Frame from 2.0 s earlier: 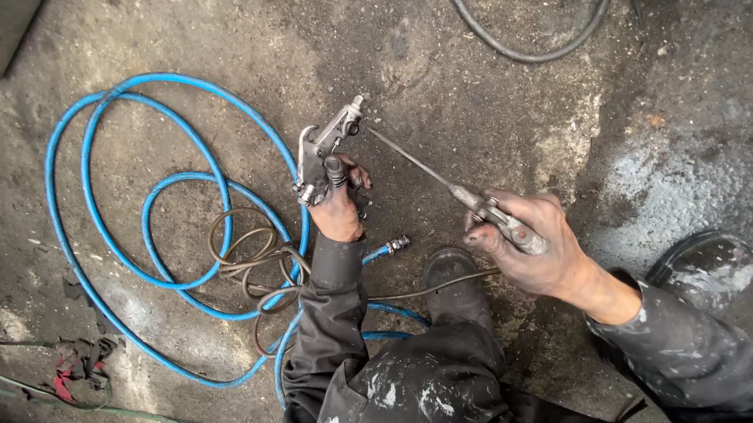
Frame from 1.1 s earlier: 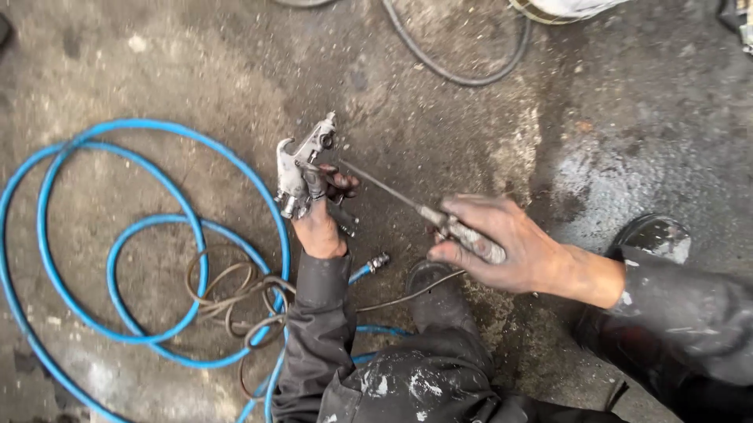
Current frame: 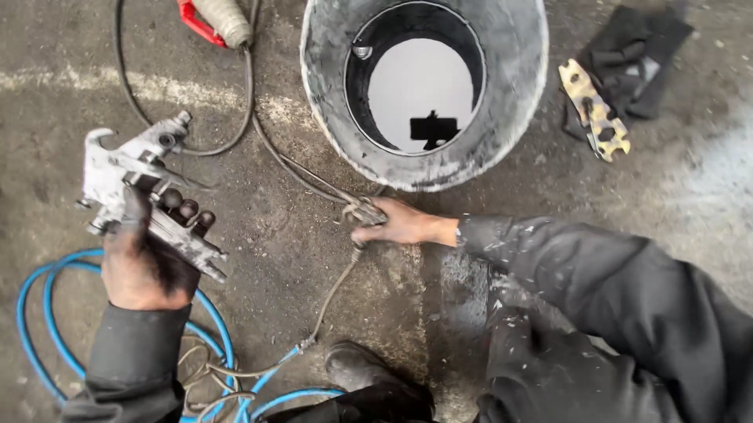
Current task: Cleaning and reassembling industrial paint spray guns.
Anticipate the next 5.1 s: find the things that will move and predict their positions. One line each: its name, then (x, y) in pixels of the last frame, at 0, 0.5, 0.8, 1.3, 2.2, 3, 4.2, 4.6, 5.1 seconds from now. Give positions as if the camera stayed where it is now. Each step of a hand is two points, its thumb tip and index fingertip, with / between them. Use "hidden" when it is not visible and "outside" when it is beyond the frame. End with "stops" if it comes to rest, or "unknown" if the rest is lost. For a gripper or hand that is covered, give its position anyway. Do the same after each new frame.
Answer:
silver paint spray gun body: (135, 188) (153, 215) (204, 181) (241, 184) hidden hidden (196, 133) stops
long-nozzle air blow gun: (362, 211) (332, 216) (347, 223) (355, 239) (347, 247) (340, 247) (346, 236) (345, 232) (356, 238)
round metal air cap: hidden hidden hidden hidden hidden hidden (382, 70) (354, 35) (330, 28)
left hand: (128, 193)/(148, 182) (129, 226)/(152, 217) (191, 174)/(209, 180) (227, 201)/(226, 202) (390, 99)/(387, 106) (351, 98)/(348, 105) (394, 91)/(388, 45) (336, 57)/outside (302, 64)/outside
right hand: (355, 239)/(351, 219) (376, 216)/(346, 205) (347, 240)/(364, 214) (357, 250)/(369, 227) (357, 251)/(364, 215) (353, 250)/(363, 241) (355, 239)/(369, 244) (354, 241)/(359, 223) (349, 252)/(360, 240)

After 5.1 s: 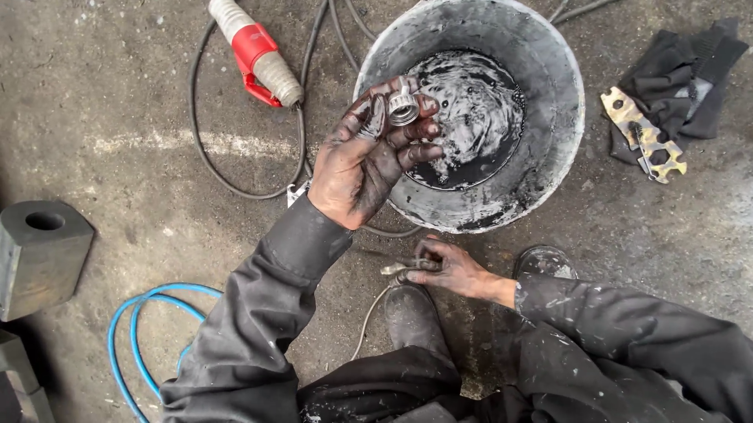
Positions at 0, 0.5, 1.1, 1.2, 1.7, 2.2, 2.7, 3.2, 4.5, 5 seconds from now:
long-nozzle air blow gun: (414, 266) (433, 264) (444, 276) (447, 275) (467, 273) (459, 269) (467, 271) stops
round metal air cap: (402, 108) (413, 122) (409, 122) (403, 121) (385, 102) (395, 146) (450, 175) hidden hidden hidden
left hand: (383, 138)/(400, 83) (404, 148)/(413, 100) (411, 142)/(410, 102) (404, 143)/(404, 102) (372, 116)/(390, 81) (385, 151)/(406, 125) (432, 205)/(452, 161) (433, 173)/(431, 169) outside outside
right hand: (411, 279)/(417, 266) (426, 278)/(418, 247) (437, 289)/(419, 281) (442, 293)/(424, 282) (459, 288)/(438, 278) (454, 271)/(458, 240) (520, 265)/(527, 243) (540, 227)/(540, 218) (619, 116)/(624, 98) (635, 117)/(638, 103)

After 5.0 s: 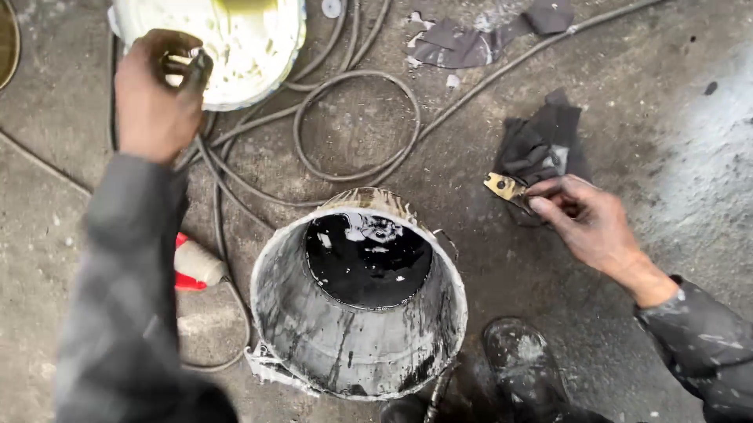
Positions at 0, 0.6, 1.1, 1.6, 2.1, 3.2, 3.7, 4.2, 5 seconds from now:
silver paint spray gun body: (273, 370) (273, 370) (273, 370) (273, 370) (299, 367) (245, 418) (334, 381) (349, 389) (363, 398)
small threaded metal fitting: (198, 58) hidden hidden (375, 359) hidden (399, 301) (375, 381) (362, 385) (371, 372)
left hand: (204, 73)/(193, 57) (385, 220)/(386, 203) (376, 250)/(375, 243) (359, 366)/(357, 333) (276, 375)/(259, 364) outside/(235, 418) outside/(333, 410) outside/(324, 422) outside
right hand: (535, 209)/(533, 195) (473, 271)/(468, 241) (705, 240)/(612, 230) (398, 359)/(397, 341) (414, 267)/(416, 261) (409, 307)/(402, 302) (389, 391)/(384, 379) (379, 396)/(388, 400) (368, 369)/(415, 378)

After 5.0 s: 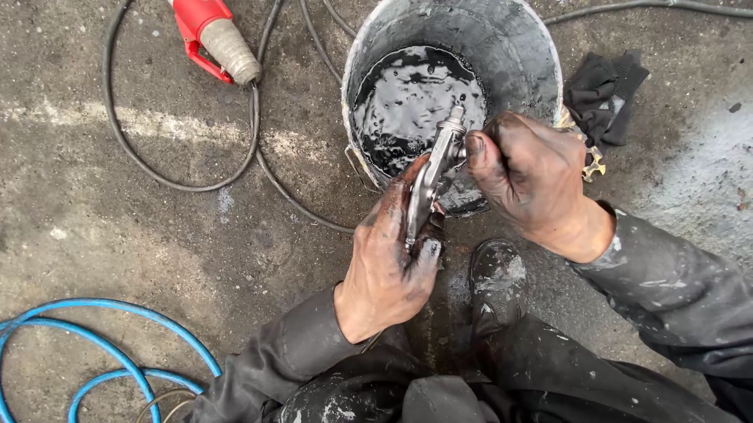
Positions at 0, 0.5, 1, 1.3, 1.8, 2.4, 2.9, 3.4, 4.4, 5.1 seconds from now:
silver paint spray gun body: (432, 176) (417, 173) (424, 175) (428, 176) (428, 173) (421, 168) (427, 167) (421, 170) (429, 175) (411, 189)
small threaded metal fitting: (459, 149) (458, 150) (465, 155) (464, 154) (461, 152) hidden hidden (448, 155) hidden (424, 143)
left hand: (424, 242)/(425, 166) (415, 238)/(416, 162) (422, 235)/(416, 162) (428, 231)/(421, 166) (422, 231)/(420, 162) (413, 228)/(417, 160) (411, 225)/(417, 160) (414, 222)/(410, 159) (413, 228)/(423, 162) (393, 204)/(399, 150)
right hand: (467, 138)/(499, 166) (467, 160)/(490, 162) (457, 157)/(477, 147) (465, 146)/(489, 176) (471, 149)/(492, 180) (455, 159)/(485, 176) (458, 154)/(485, 178) (446, 175)/(481, 166) (455, 160)/(467, 192) (554, 107)/(559, 93)

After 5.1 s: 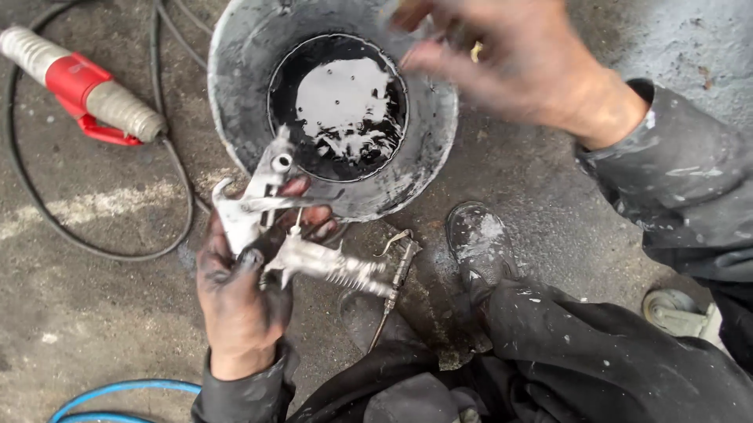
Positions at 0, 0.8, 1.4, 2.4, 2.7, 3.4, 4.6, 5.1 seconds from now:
silver paint spray gun body: (273, 223) (261, 216) (256, 224) (268, 218) (260, 216) (244, 218) (294, 249) (283, 254)
small threaded metal fitting: (282, 162) (253, 171) (257, 169) (288, 163) (269, 157) (246, 162) (346, 212) (341, 220)
flat brass multi-wrench: (485, 75) (485, 75) hidden (489, 71) (480, 69) (492, 83) (362, 200) (367, 199)
left hand: (272, 240)/(260, 181) (252, 236)/(235, 194) (245, 230)/(240, 189) (257, 244)/(264, 181) (249, 238)/(251, 174) (224, 237)/(222, 185) (271, 257)/(296, 215) (269, 253)/(285, 215)
right hand: (412, 60)/(408, 44) (498, 93)/(511, 90) (397, 81)/(411, 66) (509, 79)/(509, 68) (492, 95)/(503, 65) (513, 80)/(507, 65) (394, 189)/(403, 162) (386, 177)/(407, 152)

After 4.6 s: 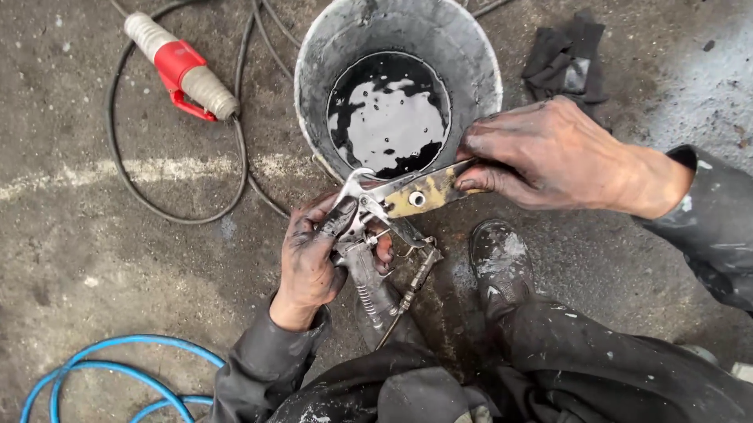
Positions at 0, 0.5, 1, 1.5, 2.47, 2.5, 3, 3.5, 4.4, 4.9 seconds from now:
silver paint spray gun body: (362, 223) (355, 223) (366, 222) (373, 209) (372, 204) (372, 209) (397, 198) (407, 208) (391, 215) (399, 230)
small threaded metal fitting: (416, 199) (415, 203) (430, 222) (438, 217) (436, 195) (437, 201) (469, 190) (462, 194) (448, 203) (459, 245)
flat brass multi-wrench: (433, 192) (430, 196) (454, 220) (457, 220) (448, 215) (449, 218) (478, 205) (488, 207) (477, 209) (473, 233)
left hand: (341, 225)/(370, 193) (344, 220)/(365, 189) (372, 275)/(391, 246) (375, 235)/(376, 274) (381, 230)/(390, 281) (380, 231)/(391, 283) (412, 248)/(415, 248) (427, 248)/(419, 188) (397, 259)/(400, 251) (395, 266)/(385, 282)
right hand: (466, 185)/(478, 164) (454, 178)/(475, 161) (481, 229)/(497, 211) (485, 240)/(479, 252) (462, 240)/(445, 250) (463, 238)/(447, 248) (491, 241)/(474, 242) (512, 229)/(485, 228) (526, 221)/(537, 215) (510, 232)/(538, 206)

